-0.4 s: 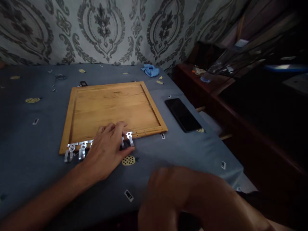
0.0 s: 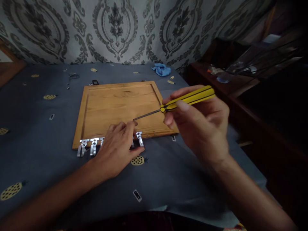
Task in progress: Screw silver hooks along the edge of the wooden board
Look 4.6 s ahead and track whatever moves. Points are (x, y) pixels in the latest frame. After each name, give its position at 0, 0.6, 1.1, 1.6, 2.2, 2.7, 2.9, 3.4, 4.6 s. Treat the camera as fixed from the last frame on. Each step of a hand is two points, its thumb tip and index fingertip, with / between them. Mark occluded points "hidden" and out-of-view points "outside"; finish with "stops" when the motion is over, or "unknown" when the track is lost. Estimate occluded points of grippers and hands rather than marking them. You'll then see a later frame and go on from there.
yellow and black screwdriver: (179, 103) (164, 119) (162, 121) (162, 123) (154, 117) (154, 118) (154, 117) (153, 115) (157, 118)
right hand: (175, 101)/(174, 99) (156, 118)/(159, 119) (153, 122)/(155, 122) (152, 127)/(154, 124) (140, 123)/(147, 118) (143, 123)/(147, 122) (140, 123)/(152, 126) (138, 117)/(153, 124) (144, 123)/(150, 122)

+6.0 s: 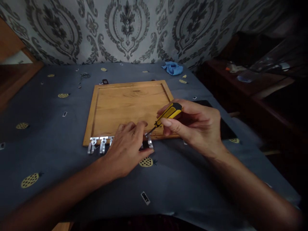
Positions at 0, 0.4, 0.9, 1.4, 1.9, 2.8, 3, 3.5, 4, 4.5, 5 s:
yellow and black screwdriver: (165, 117) (166, 117) (168, 119) (168, 120) (174, 116) (166, 119) (167, 119) (167, 118) (207, 111) (170, 117) (168, 119)
right hand: (156, 122)/(161, 120) (152, 124)/(169, 124) (157, 124)/(158, 116) (157, 124)/(165, 127) (165, 117)/(168, 119) (155, 129)/(159, 125) (153, 131)/(163, 128) (151, 128)/(169, 128) (179, 111)/(183, 125) (156, 125)/(171, 128) (152, 129)/(164, 126)

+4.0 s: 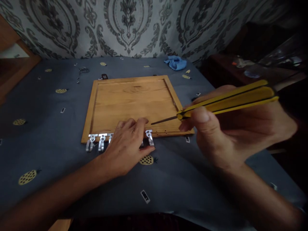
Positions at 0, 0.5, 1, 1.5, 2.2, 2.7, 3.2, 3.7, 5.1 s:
yellow and black screwdriver: (217, 105) (174, 113) (171, 115) (172, 115) (176, 113) (174, 114) (174, 119) (174, 117) (176, 115)
right hand: (183, 106)/(188, 122) (157, 121)/(174, 124) (153, 126)/(166, 122) (153, 126)/(166, 122) (157, 122)/(168, 119) (156, 124)/(166, 119) (157, 130)/(163, 121) (160, 128)/(162, 120) (158, 124)/(165, 119)

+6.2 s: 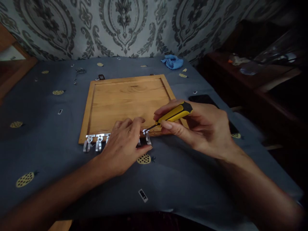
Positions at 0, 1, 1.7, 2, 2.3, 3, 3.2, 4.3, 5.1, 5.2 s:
yellow and black screwdriver: (170, 116) (169, 118) (163, 116) (164, 116) (166, 117) (164, 116) (164, 115) (174, 113) (164, 116) (164, 116)
right hand: (160, 124)/(158, 119) (158, 127)/(156, 126) (147, 125)/(155, 123) (148, 125)/(155, 123) (157, 124)/(152, 115) (149, 124)/(158, 121) (148, 123)/(159, 122) (163, 109)/(170, 115) (153, 129)/(155, 123) (151, 129)/(156, 125)

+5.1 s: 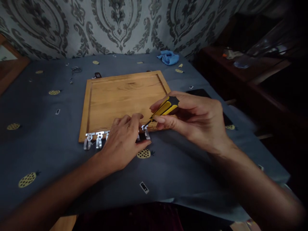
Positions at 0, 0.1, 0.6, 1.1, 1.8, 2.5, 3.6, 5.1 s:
yellow and black screwdriver: (162, 110) (162, 110) (162, 108) (162, 107) (165, 108) (170, 106) (163, 110) (169, 107)
right hand: (151, 123)/(153, 118) (150, 124)/(154, 119) (149, 120)/(156, 117) (147, 118)/(157, 116) (152, 115)/(160, 116) (154, 112)/(163, 110) (151, 120)/(156, 117) (155, 118)/(162, 115)

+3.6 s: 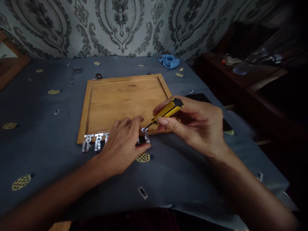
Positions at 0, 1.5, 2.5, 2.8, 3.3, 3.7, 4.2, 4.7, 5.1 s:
yellow and black screwdriver: (165, 114) (170, 111) (170, 112) (174, 115) (179, 119) (181, 114) (184, 108) (184, 113) (186, 109)
left hand: (145, 142)/(144, 123) (146, 142)/(144, 124) (146, 143)/(144, 127) (135, 137)/(134, 116) (147, 141)/(147, 118) (147, 140)/(148, 116) (149, 139)/(149, 118) (148, 137)/(149, 117) (146, 135)/(149, 125)
right hand: (152, 124)/(157, 121) (156, 122)/(163, 119) (156, 122)/(163, 120) (161, 121)/(165, 122) (166, 128)/(160, 113) unknown

